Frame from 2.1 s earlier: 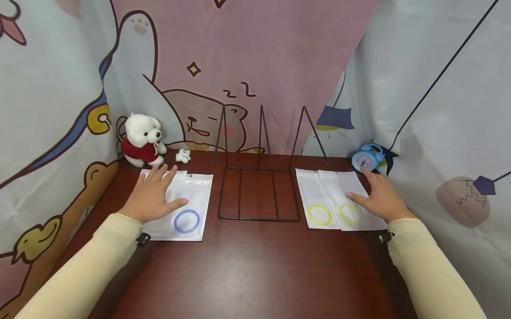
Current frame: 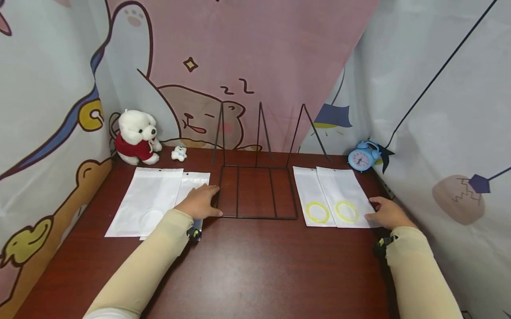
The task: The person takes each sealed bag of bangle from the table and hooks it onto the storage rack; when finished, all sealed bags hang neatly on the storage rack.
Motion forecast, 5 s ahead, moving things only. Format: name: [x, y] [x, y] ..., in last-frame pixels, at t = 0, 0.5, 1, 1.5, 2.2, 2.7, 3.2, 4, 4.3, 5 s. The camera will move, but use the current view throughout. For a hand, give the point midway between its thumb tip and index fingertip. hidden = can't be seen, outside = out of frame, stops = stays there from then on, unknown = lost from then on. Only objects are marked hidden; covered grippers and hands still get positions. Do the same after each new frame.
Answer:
white sealed bag with yellow bangle: [346, 197] [346, 197] [345, 197] [344, 197] [347, 190] [345, 186] [347, 187] [343, 188] [352, 190] [350, 188]
right hand: [376, 210] [375, 210] [377, 208] [375, 208] [373, 198] [373, 194] [373, 194] [373, 191] [379, 193] [380, 192]

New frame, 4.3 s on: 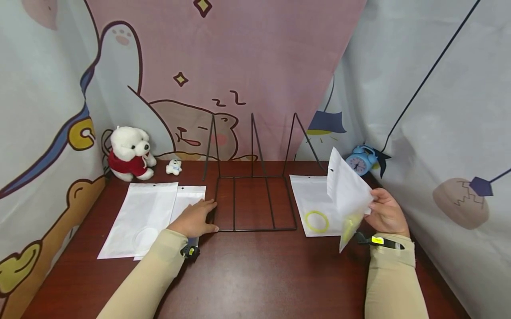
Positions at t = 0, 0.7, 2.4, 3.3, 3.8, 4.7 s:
white sealed bag with yellow bangle: [348, 197] [346, 195] [330, 195] [320, 195] [317, 190] [312, 178]
right hand: [376, 199] [377, 197] [359, 197] [342, 207] [339, 201] [336, 194]

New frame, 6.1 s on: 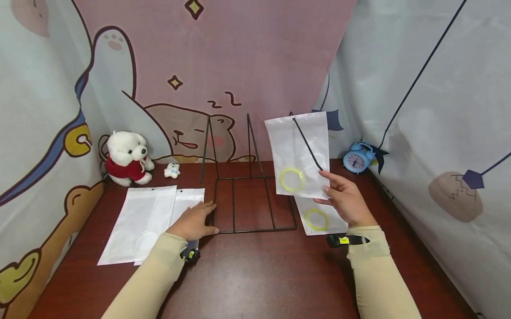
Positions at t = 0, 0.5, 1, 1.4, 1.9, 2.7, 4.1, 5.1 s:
white sealed bag with yellow bangle: [300, 156] [300, 149] [294, 145] stops
white sealed bag with yellow bangle: [319, 211] [319, 211] [319, 211] [319, 211] [319, 211] [322, 203] [326, 194] [354, 170]
right hand: [326, 179] [324, 179] [326, 178] [342, 184] [346, 203] [342, 214] [347, 204] [372, 186]

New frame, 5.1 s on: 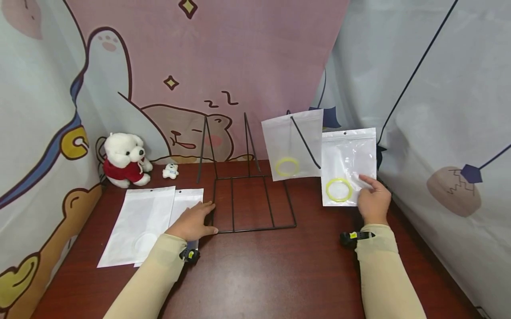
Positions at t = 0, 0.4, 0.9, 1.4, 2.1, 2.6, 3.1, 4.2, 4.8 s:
white sealed bag with yellow bangle: [349, 167] [361, 162] [358, 164] [337, 168] [313, 183] [303, 192] [290, 196] [277, 189] [273, 179]
right hand: [371, 183] [377, 180] [369, 178] [357, 179] [340, 186] [329, 192] [319, 194] [310, 193] [308, 191]

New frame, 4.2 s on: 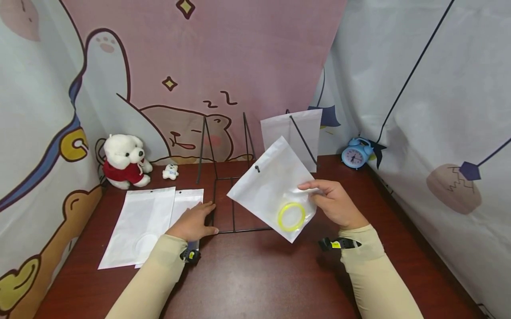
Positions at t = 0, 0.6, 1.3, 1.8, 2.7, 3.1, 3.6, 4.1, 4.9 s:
white sealed bag with yellow bangle: [276, 189] [273, 179] [271, 169] [269, 164] [265, 149] [261, 145] [249, 146] stops
right hand: [310, 192] [308, 190] [304, 188] [303, 186] [298, 181] [291, 184] [286, 187] [288, 192] [297, 208]

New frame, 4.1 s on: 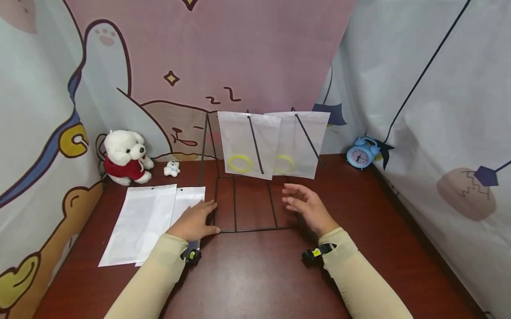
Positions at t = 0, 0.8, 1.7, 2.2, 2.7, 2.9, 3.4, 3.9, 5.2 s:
white sealed bag with white bangle: [140, 223] [140, 223] [140, 223] [140, 223] [143, 223] [144, 224] [144, 225] [149, 220] [175, 212]
left hand: [223, 217] [223, 216] [146, 196] [132, 209] [135, 213] [134, 212] [138, 208] [141, 196] [167, 194]
right hand: [292, 193] [301, 208] stops

